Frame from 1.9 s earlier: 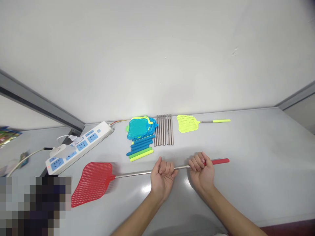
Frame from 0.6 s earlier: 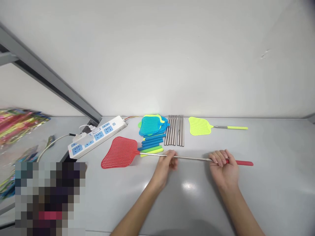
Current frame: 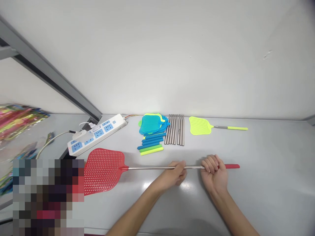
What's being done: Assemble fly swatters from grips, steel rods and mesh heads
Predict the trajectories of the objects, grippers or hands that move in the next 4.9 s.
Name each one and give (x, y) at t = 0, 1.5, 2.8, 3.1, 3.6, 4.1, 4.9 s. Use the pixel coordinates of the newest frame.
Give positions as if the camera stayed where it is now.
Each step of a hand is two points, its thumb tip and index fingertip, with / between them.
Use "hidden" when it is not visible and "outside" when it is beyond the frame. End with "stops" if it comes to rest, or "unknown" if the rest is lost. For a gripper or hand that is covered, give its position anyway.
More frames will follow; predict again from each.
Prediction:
red fly swatter: (157, 168) (162, 167) (170, 165) (174, 164) (180, 179) (178, 179) (180, 174)
left hand: (186, 162)/(179, 175) (186, 161)/(179, 173) (186, 157)/(181, 171) (186, 158)/(180, 171) (199, 171)/(193, 185) (199, 171)/(193, 185) (192, 162)/(191, 180)
right hand: (215, 155)/(218, 166) (204, 154)/(213, 164) (202, 153)/(201, 161) (211, 151)/(208, 159) (221, 154)/(222, 169) (219, 159)/(217, 173) (216, 153)/(215, 167)

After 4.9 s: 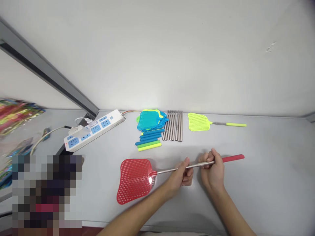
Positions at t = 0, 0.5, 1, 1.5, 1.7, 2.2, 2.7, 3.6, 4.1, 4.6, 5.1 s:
red fly swatter: (177, 169) (179, 171) (179, 169) (177, 168) (178, 167) (184, 162) (188, 165) (187, 172) (187, 168) (197, 157) (209, 147)
left hand: (189, 158)/(188, 175) (195, 163)/(192, 177) (195, 164)/(190, 178) (193, 161)/(189, 176) (191, 160)/(189, 175) (182, 153)/(183, 167) (189, 159)/(183, 174) (197, 164)/(191, 179) (195, 162)/(191, 176) (187, 158)/(187, 149) (169, 143)/(179, 140)
right hand: (214, 149)/(213, 163) (217, 153)/(215, 167) (213, 156)/(210, 169) (211, 154)/(208, 167) (211, 153)/(209, 167) (216, 153)/(215, 165) (221, 154)/(220, 166) (213, 155)/(212, 169) (212, 152)/(211, 165) (224, 148)/(222, 158) (241, 127)/(237, 140)

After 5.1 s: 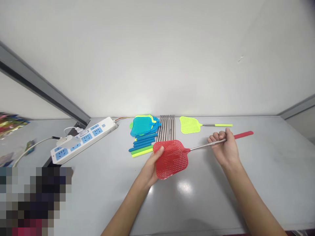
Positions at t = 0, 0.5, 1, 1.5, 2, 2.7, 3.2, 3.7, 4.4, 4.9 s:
red fly swatter: (199, 147) (191, 130) (184, 133) (178, 136) (178, 135) (178, 138) (179, 138) (180, 137) (181, 138) (185, 137)
left hand: (162, 147)/(171, 143) (167, 149)/(169, 143) (163, 148)/(163, 142) (163, 149)/(165, 145) (162, 148)/(164, 144) (163, 150)/(161, 144) (163, 149)/(162, 143) (163, 149)/(164, 143) (162, 149)/(165, 143) (164, 151)/(167, 144)
right hand: (225, 127)/(223, 139) (208, 98)/(213, 111) (194, 106)/(200, 118) (183, 114)/(188, 125) (186, 110)/(192, 120) (191, 108)/(197, 122) (192, 110)/(197, 122) (194, 108)/(199, 121) (196, 107)/(200, 122) (206, 108)/(208, 121)

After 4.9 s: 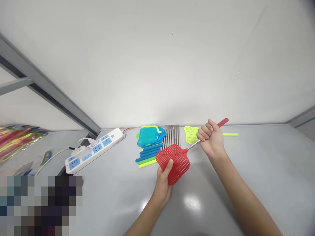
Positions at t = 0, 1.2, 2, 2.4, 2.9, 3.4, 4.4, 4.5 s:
red fly swatter: (191, 147) (198, 146) (204, 142) (198, 139) (192, 143) (191, 144) (215, 137) (215, 138)
left hand: (171, 161)/(173, 154) (180, 166)/(183, 166) (181, 166)/(182, 168) (171, 160)/(173, 165) (163, 158)/(166, 161) (167, 158)/(160, 149) (167, 159)/(171, 158) (168, 159)/(171, 158)
right hand: (210, 119)/(213, 131) (217, 118)/(222, 128) (226, 116)/(229, 124) (235, 115)/(228, 121) (221, 132)/(215, 136) (216, 137)/(214, 140) (239, 140)/(237, 141) (238, 140)/(236, 141)

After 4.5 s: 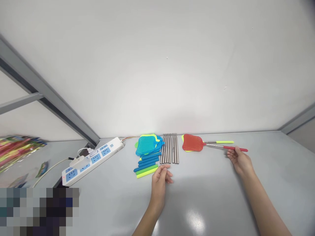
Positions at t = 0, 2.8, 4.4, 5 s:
left hand: (166, 168)/(170, 167) (159, 156)/(161, 147) unknown
right hand: (235, 148)/(232, 149) (231, 148)/(226, 145) stops

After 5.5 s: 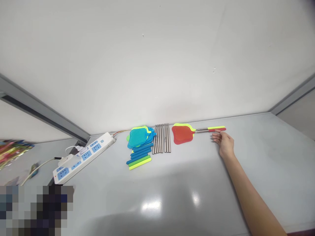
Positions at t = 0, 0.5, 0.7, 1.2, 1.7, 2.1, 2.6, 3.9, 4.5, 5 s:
steel rod: (170, 138) (170, 138) (170, 138) (168, 140) (168, 140) (176, 144) (174, 151) (171, 154) (170, 150) (171, 148)
right hand: (220, 133)/(216, 131) (190, 139)/(186, 141) (178, 143)/(174, 144) (175, 143)/(171, 144) (177, 143)/(173, 145) (176, 145)/(170, 146) (173, 152)/(170, 157) (178, 145)/(174, 151) (168, 149)/(164, 151) (170, 149)/(166, 148)

